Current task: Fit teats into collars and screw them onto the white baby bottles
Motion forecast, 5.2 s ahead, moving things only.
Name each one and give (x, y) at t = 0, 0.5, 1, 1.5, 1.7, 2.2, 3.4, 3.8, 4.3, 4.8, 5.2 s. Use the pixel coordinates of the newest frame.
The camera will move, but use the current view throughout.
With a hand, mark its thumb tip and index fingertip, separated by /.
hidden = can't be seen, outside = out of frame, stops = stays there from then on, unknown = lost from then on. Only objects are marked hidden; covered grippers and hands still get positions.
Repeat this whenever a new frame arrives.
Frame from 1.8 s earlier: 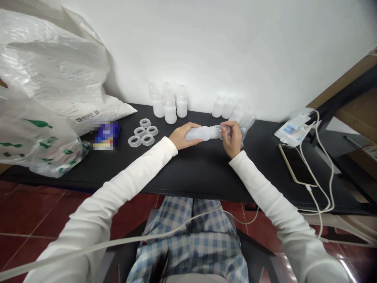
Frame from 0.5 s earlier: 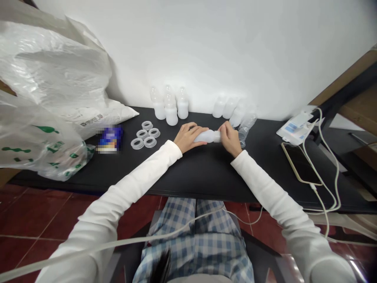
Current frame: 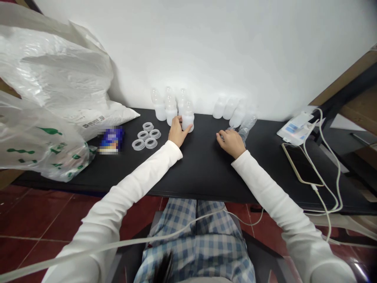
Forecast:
translucent collar ring: (148, 127) (148, 127) (148, 127) (151, 127) (164, 126) (201, 138) (208, 137) stops
translucent collar ring: (155, 134) (155, 134) (155, 134) (156, 134) (157, 134) (166, 135) stops
clear silicone teat: hidden (225, 130) (221, 129) (222, 129) (220, 131) (218, 134) (208, 139) stops
left hand: (191, 126)/(183, 118) (188, 127)/(187, 125) (175, 126)/(177, 123) (166, 131)/(165, 127) (175, 133)/(176, 129) (201, 141)/(204, 136) (208, 135)/(203, 135) (208, 139)/(203, 136) stops
right hand: (218, 134)/(220, 137) (222, 135)/(222, 134) (228, 135)/(220, 132) (225, 132)/(219, 129) (225, 132)/(218, 129) (220, 133)/(215, 131) (209, 137)/(209, 133) (205, 137)/(209, 140) (204, 137)/(211, 141) (204, 140)/(209, 139) (203, 139)/(209, 138)

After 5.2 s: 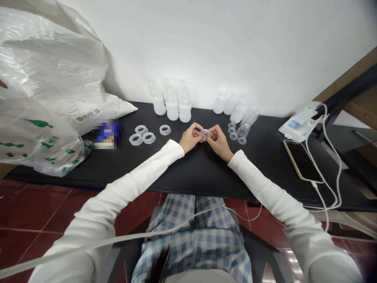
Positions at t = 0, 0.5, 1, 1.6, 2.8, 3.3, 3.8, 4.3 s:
clear silicone teat: (205, 136) (206, 134) (205, 135) (207, 137) (205, 138) (206, 139) (205, 137) (207, 128)

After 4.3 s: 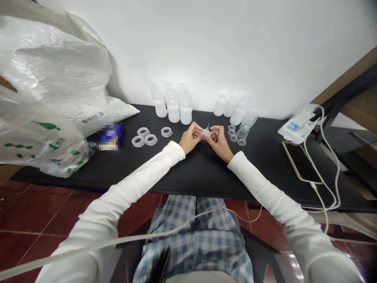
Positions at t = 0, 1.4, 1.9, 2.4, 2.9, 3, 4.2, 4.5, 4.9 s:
translucent collar ring: (206, 134) (228, 121) (214, 127) (211, 129) stops
clear silicone teat: (207, 130) (233, 121) (219, 128) (217, 130) stops
white baby bottle: (220, 105) (212, 117) (195, 126) (196, 130) (197, 133) (197, 133) (196, 129) stops
left hand: (207, 135)/(200, 132) (212, 124)/(208, 116) (192, 125)/(186, 118) (195, 122)/(187, 127) (192, 119)/(190, 133) (192, 119)/(191, 134) (190, 118)/(185, 127) stops
right hand: (204, 135)/(211, 130) (229, 120)/(233, 118) (216, 130)/(218, 124) (217, 133)/(214, 135) (219, 133)/(214, 139) (219, 134)/(214, 140) (214, 134)/(212, 131) (213, 135)/(211, 135) (212, 135)/(211, 129)

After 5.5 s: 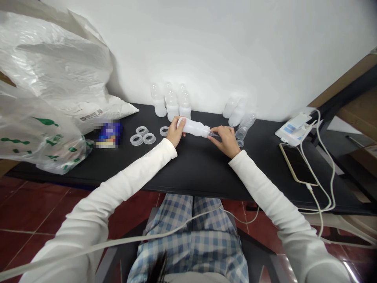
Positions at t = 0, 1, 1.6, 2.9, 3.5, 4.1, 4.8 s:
translucent collar ring: (206, 132) (213, 130) (207, 128) (203, 124) (209, 131) (213, 141) (215, 136)
clear silicone teat: (212, 134) (218, 132) (211, 130) (209, 124) (215, 131) (218, 141) (220, 136)
white baby bottle: (192, 127) (199, 127) (195, 126) (188, 122) (194, 130) (198, 140) (201, 136)
clear plastic bottle cap: hidden hidden hidden (217, 125) (217, 131) (220, 141) (220, 136)
left hand: (184, 118)/(186, 120) (192, 126)/(192, 117) (195, 130)/(194, 122) (178, 116)/(177, 114) (186, 117)/(182, 123) (196, 127)/(195, 138) (202, 144)/(200, 128)
right hand: (208, 137)/(209, 133) (211, 134)/(212, 125) (228, 123)/(221, 126) (223, 124)/(229, 120) (224, 130)/(219, 127) (220, 139)/(214, 135) (226, 125)/(219, 130)

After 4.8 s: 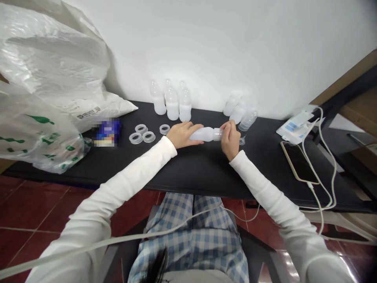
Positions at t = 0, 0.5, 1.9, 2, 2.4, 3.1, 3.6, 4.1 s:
translucent collar ring: (216, 134) (176, 103) (157, 102) stops
translucent collar ring: (165, 129) hidden hidden hidden (194, 131) (199, 130) (205, 134) (205, 134)
clear silicone teat: (221, 134) (177, 90) (156, 94) stops
white baby bottle: (202, 134) (174, 113) (159, 113) stops
clear plastic bottle cap: (221, 134) (177, 87) (156, 92) stops
left hand: (203, 142)/(200, 126) (182, 114)/(169, 104) (180, 133)/(177, 126) (186, 135)/(185, 128) (197, 132)/(193, 129) (196, 125)/(197, 127) (202, 131)/(202, 131) (207, 132)/(204, 130)
right hand: (228, 123)/(220, 128) (222, 126)/(222, 128) (232, 137)/(224, 133) (232, 138)/(224, 133) (231, 134)/(223, 131) (205, 137)/(205, 136) (209, 133)/(209, 133) (206, 132)/(208, 129)

